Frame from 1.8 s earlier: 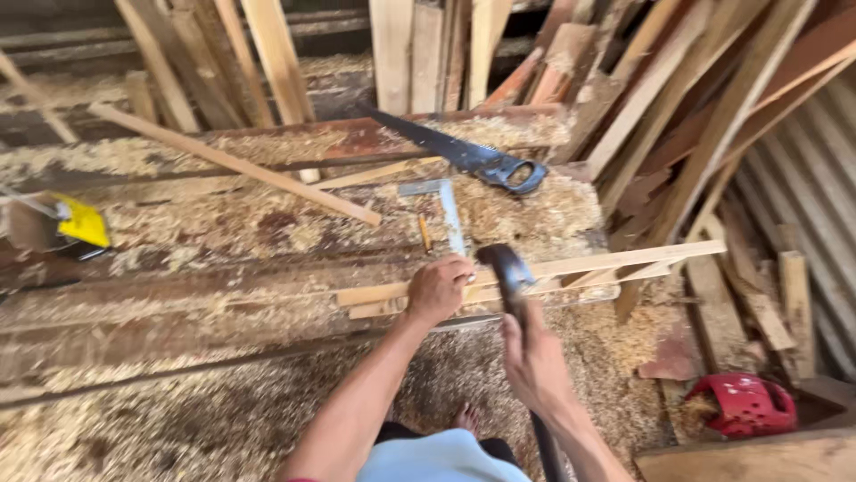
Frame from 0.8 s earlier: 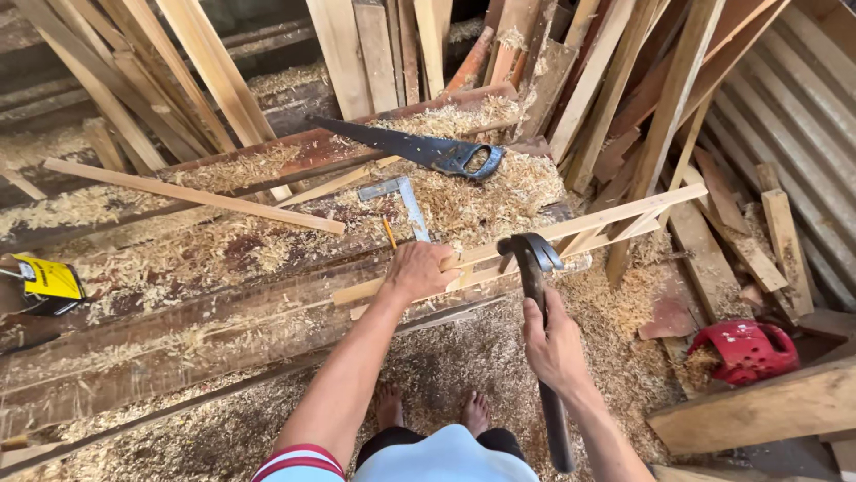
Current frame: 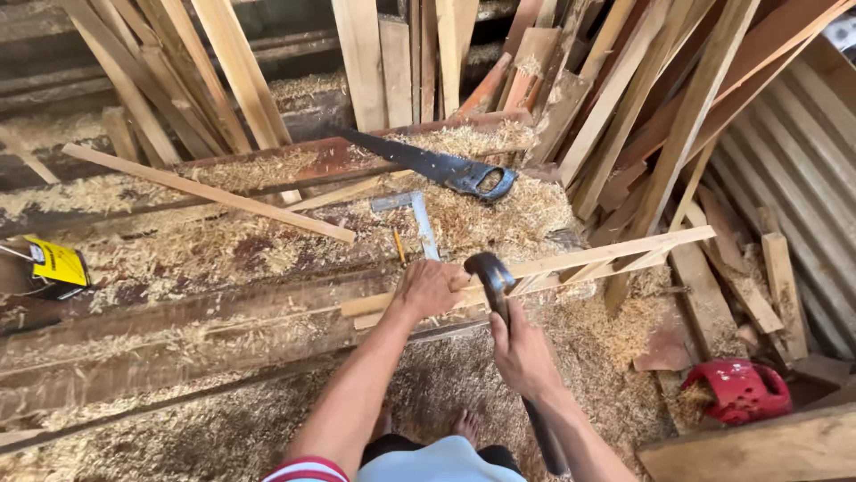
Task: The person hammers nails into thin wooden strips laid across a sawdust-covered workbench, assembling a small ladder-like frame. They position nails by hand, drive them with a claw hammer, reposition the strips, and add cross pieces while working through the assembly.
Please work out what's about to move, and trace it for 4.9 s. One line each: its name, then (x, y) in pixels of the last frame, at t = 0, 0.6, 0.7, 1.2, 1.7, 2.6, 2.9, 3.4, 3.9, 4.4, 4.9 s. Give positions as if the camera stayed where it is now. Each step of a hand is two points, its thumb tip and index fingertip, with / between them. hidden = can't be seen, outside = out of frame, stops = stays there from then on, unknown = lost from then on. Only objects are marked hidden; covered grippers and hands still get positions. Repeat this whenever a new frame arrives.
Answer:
claw hammer: (508, 328) (532, 309) (603, 312) (605, 332) (516, 321) (506, 266) (502, 264) (507, 274) (501, 287) (477, 305) (463, 326)
small metal nail: hidden hidden hidden hidden hidden (461, 255) (462, 252) (477, 269) (457, 290) (412, 290) (415, 294)
left hand: (453, 289)/(453, 284) (460, 302)/(455, 297) (460, 306)/(455, 299) (455, 306)/(452, 296) (462, 293)/(459, 268) (458, 249)/(466, 248) (458, 247)/(465, 247) (461, 268)/(478, 244) (457, 297)/(456, 290) (406, 294)/(411, 292) (411, 291)/(416, 293)
right hand: (498, 317)/(502, 313) (527, 324)/(527, 329) (575, 347)/(566, 331) (590, 331)/(542, 336) (513, 322)/(512, 328) (480, 280)/(487, 271) (476, 280)/(482, 270) (486, 292)/(497, 281) (468, 287)/(480, 282) (454, 307)/(461, 313) (456, 341)/(455, 325)

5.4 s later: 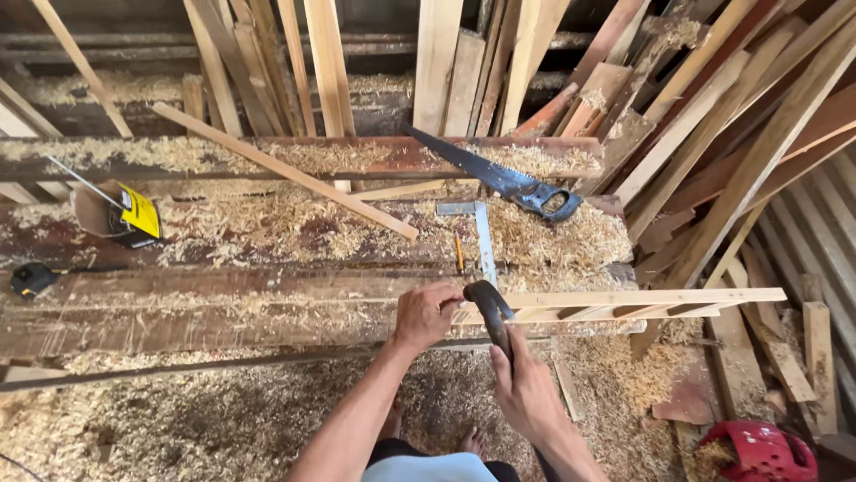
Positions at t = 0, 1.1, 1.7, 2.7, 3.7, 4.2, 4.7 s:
claw hammer: (504, 345) (603, 391) (514, 362) (503, 341) (505, 341) (509, 353) (571, 384)
ladder-like wooden frame: (593, 305) (671, 302) (670, 302) (673, 297) (671, 298) (675, 302) (668, 297)
left hand: (458, 299)/(461, 300) (527, 300)/(512, 292) (526, 296)/(509, 291) (523, 267)/(499, 286) (520, 270)/(502, 288) (518, 300)/(511, 293) (517, 301)/(509, 295)
right hand: (496, 346)/(500, 326) (600, 392)/(589, 387) (508, 363)/(510, 341) (502, 358)/(514, 337) (508, 358)/(516, 338) (507, 362)/(510, 342) (560, 386)/(555, 384)

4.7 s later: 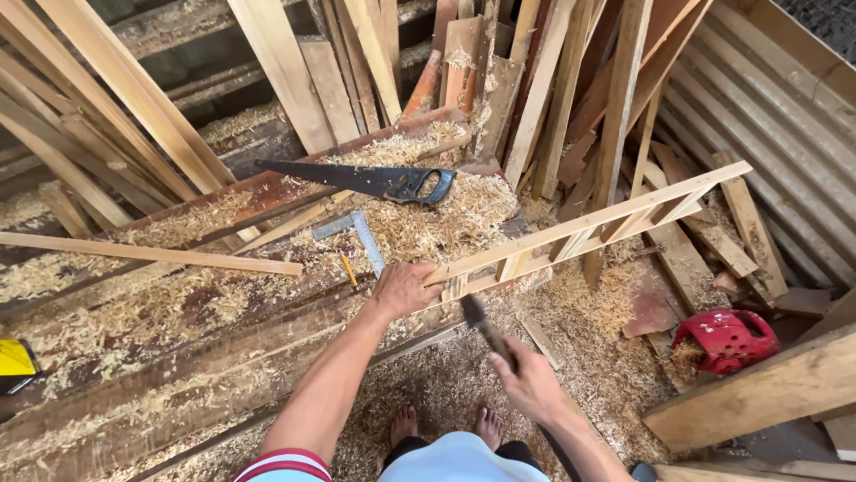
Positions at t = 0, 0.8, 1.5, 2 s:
claw hammer: (506, 355) (512, 330) (514, 309) (496, 309)
right hand: (493, 361)/(493, 359) (507, 334)/(503, 334) (512, 331)/(504, 308) (503, 318)/(506, 295)

